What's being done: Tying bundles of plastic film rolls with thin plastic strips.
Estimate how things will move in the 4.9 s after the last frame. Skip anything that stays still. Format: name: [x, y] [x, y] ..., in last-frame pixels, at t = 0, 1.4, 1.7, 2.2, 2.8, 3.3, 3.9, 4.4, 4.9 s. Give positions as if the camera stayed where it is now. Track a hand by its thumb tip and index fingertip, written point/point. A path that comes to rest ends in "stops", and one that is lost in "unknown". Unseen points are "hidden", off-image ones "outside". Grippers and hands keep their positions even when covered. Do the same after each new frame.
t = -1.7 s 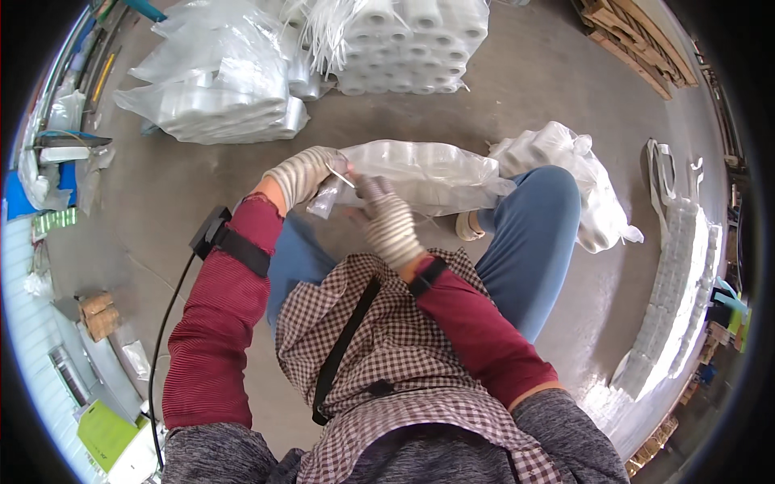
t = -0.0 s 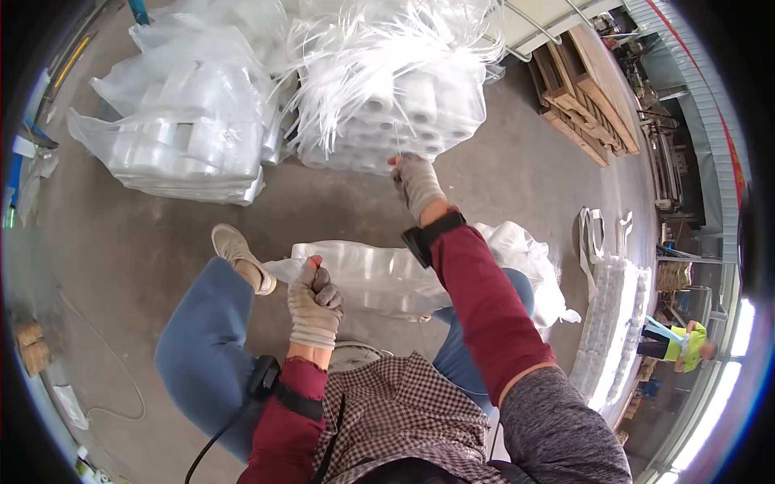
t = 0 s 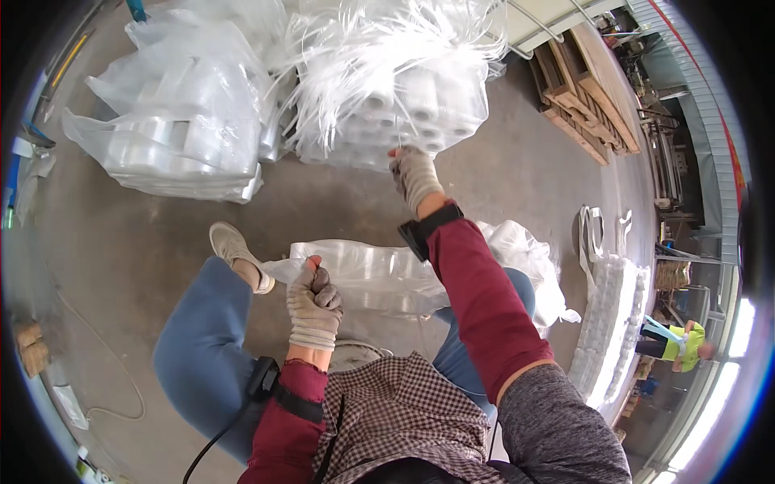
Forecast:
clear bag of film rolls: [375, 278] [382, 291] [389, 280] [377, 290] [367, 292] [354, 275] [361, 282] [360, 285] [341, 295]
thin white plastic strip: [397, 136] [388, 329] [326, 316] [275, 228] [323, 253] [398, 227] [358, 271] [351, 273] [335, 248]
left hand: [311, 260]/[317, 260] [306, 261]/[312, 259] [325, 254]/[327, 260] [341, 299]/[336, 289] [305, 259]/[317, 266] [317, 244]/[327, 253] [351, 284]/[349, 280] [346, 275]/[342, 277] [332, 269]/[333, 280]
right hand: [393, 152]/[388, 156] [353, 370]/[362, 375] [272, 345]/[274, 340] [324, 413]/[297, 399] [342, 250]/[339, 244] [362, 285]/[362, 279] [375, 287]/[364, 267] [367, 289]/[364, 278] [328, 199]/[327, 215]

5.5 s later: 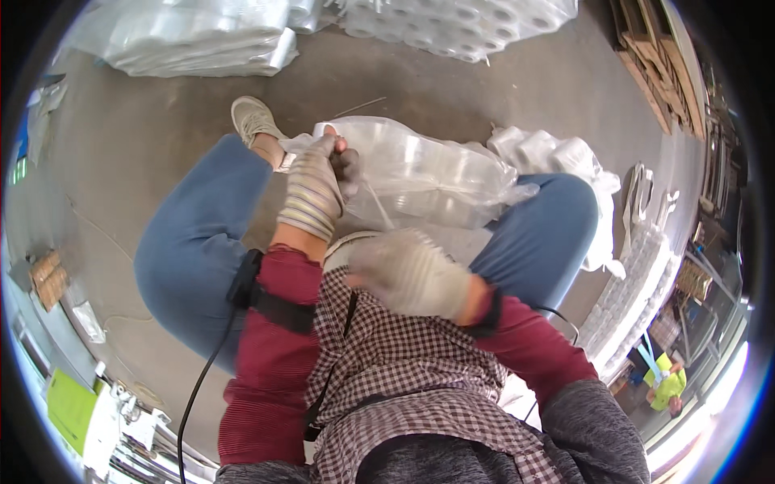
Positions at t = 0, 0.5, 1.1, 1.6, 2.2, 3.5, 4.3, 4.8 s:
clear bag of film rolls: [409, 172] [419, 175] [394, 175] [416, 179] [392, 191] [430, 196] [426, 190] [425, 185]
thin white plastic strip: [379, 208] [372, 156] [363, 96] [358, 96] [352, 96] [440, 154] [391, 208] [362, 213]
left hand: [335, 126]/[340, 145] [396, 193]/[372, 197] [373, 189]/[366, 189] [397, 191]/[374, 196] [387, 205]/[381, 207] [366, 201]/[366, 206] [386, 202]/[381, 198] [356, 202]/[361, 185]
right hand: [354, 279]/[352, 267] [276, 301]/[280, 294] [375, 117]/[373, 133] [317, 306]/[303, 283] [357, 131]/[375, 153] [402, 228]/[389, 214] [404, 232]/[392, 209] [371, 223]/[367, 231]

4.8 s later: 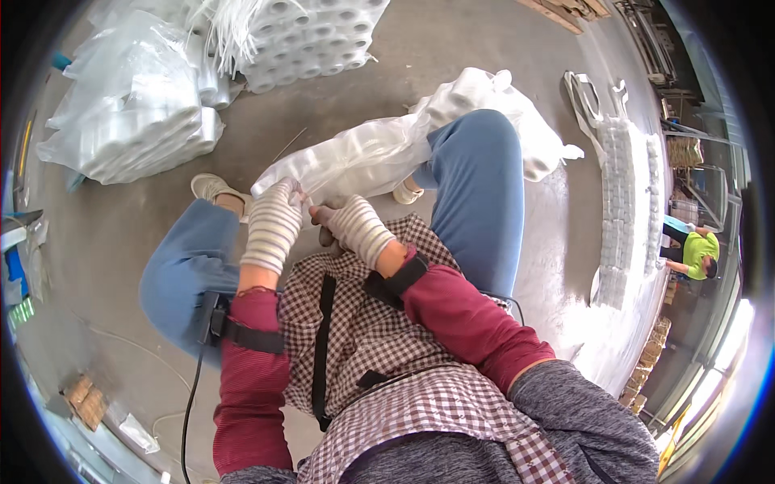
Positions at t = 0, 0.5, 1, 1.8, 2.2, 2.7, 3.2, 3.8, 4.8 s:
clear bag of film rolls: [349, 160] [358, 164] [352, 154] [357, 158] [357, 159] [355, 154] [362, 156] [335, 162] [395, 136]
thin white plastic strip: [308, 202] [303, 219] [295, 178] hidden hidden hidden hidden hidden hidden
left hand: [301, 197]/[300, 183] [311, 206]/[306, 187] [292, 180]/[285, 168] [291, 186]/[287, 183] [282, 190]/[283, 184] [291, 173]/[296, 178] [277, 196]/[276, 191] [267, 202]/[262, 198] [329, 127]/[327, 155]
right hand: [315, 205]/[317, 216] [314, 226]/[313, 226] [305, 181]/[305, 173] [309, 185]/[309, 174] [305, 186]/[303, 176] [305, 189]/[303, 179] [306, 185]/[307, 180] [392, 122]/[393, 132] [475, 126]/[465, 145]

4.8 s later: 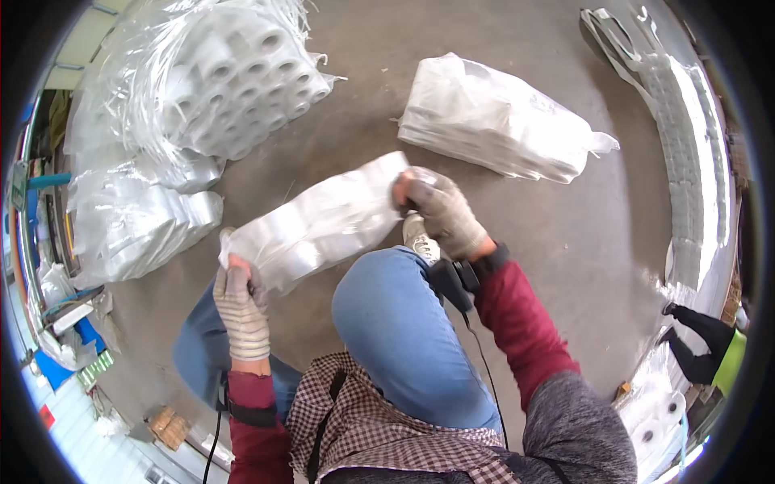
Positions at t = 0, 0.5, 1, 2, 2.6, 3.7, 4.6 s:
clear bag of film rolls: [317, 225] [516, 199] [532, 204] stops
long metal needle: [289, 190] [289, 190] [289, 190] [151, 98] hidden [122, 335] [154, 349]
thin white plastic strip: hidden hidden hidden hidden [189, 60] [166, 374] [193, 360]
bunch of white plastic strips: [151, 79] [151, 79] [151, 79] [151, 79] [210, 11] [91, 252] [91, 252]
left hand: [234, 256]/[248, 275] [498, 191]/[497, 192] [305, 211]/[297, 204] [143, 123]/[152, 116] [216, 29]/[218, 30] [163, 395]/[163, 385] [172, 370]/[172, 361]
right hand: [410, 178]/[410, 204] [616, 250]/[604, 259] [541, 373]/[546, 374] [449, 178]/[456, 177] [189, 89]/[190, 96] [166, 368]/[178, 346] [181, 371]/[184, 361]

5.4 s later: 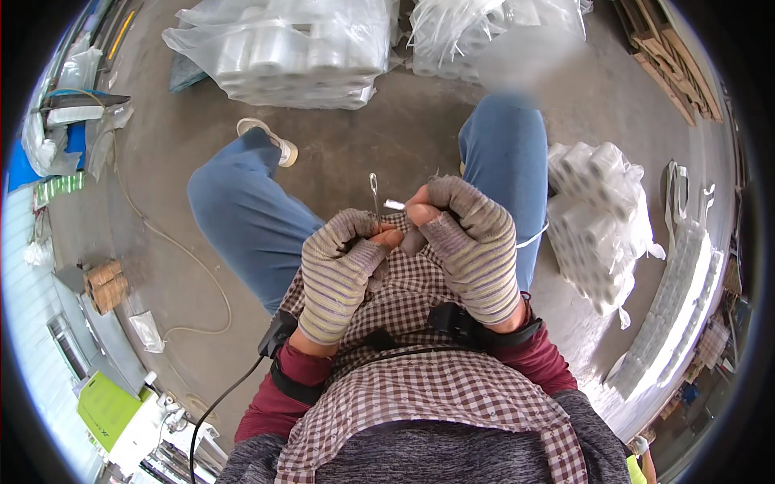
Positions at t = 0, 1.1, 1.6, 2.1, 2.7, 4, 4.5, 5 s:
clear bag of film rolls: [285, 51] [285, 51] [285, 51] [285, 51] [301, 32] [417, 117] [409, 126] [422, 123]
long metal needle: [375, 200] [394, 216] [412, 259] [410, 96] outside [556, 82] [549, 90] [558, 92]
thin white plastic strip: [397, 206] [392, 192] [370, 191] [393, 117] [398, 78] [516, 164] [500, 177] [519, 181]
left hand: [392, 236]/[389, 233] [391, 241]/[380, 239] [339, 179]/[340, 179] [262, 108]/[246, 100] [218, 37]/[227, 41] [283, 117]/[286, 112] [258, 116]/[268, 116] [404, 157]/[409, 135]
right hand: [416, 215]/[414, 203] [409, 207]/[403, 197] [401, 206]/[392, 200] [413, 85]/[406, 82] [394, 11]/[387, 15] [530, 105]/[519, 107] [523, 105]/[518, 110] [534, 108]/[528, 115]

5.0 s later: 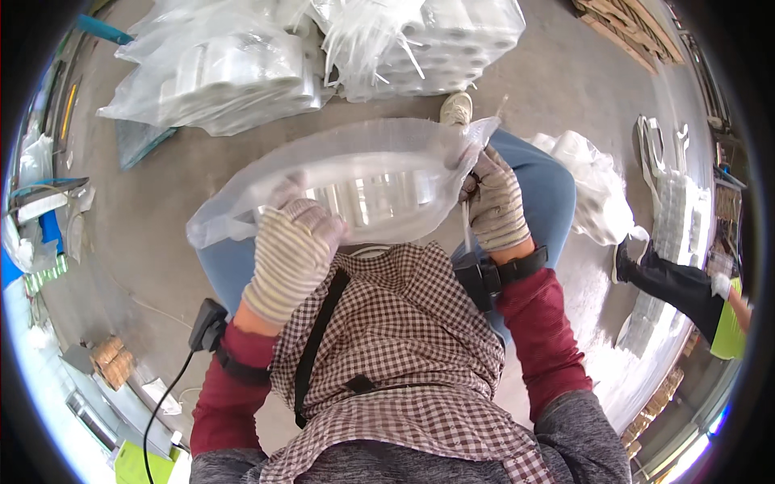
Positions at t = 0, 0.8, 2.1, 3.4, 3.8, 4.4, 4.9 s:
clear bag of film rolls: [351, 188] [371, 185] [337, 192] [327, 185] [339, 184] [345, 176] [331, 187]
long metal needle: [500, 113] [486, 118] hidden [396, 184] [400, 199] [405, 219] [397, 210]
thin white plastic strip: [466, 227] [503, 224] hidden [473, 264] [434, 287] [407, 336] [412, 328]
left hand: [339, 232]/[337, 210] [333, 187]/[333, 183] [409, 192]/[415, 183] [406, 196]/[411, 180] [400, 210]/[412, 179] [412, 168]/[401, 163] [393, 196]/[394, 175]
right hand: [473, 139]/[467, 149] [470, 147]/[467, 137] [452, 189]/[459, 160] [426, 194]/[423, 178] [436, 194]/[421, 207] [402, 238]/[388, 245] [399, 221]/[398, 223]

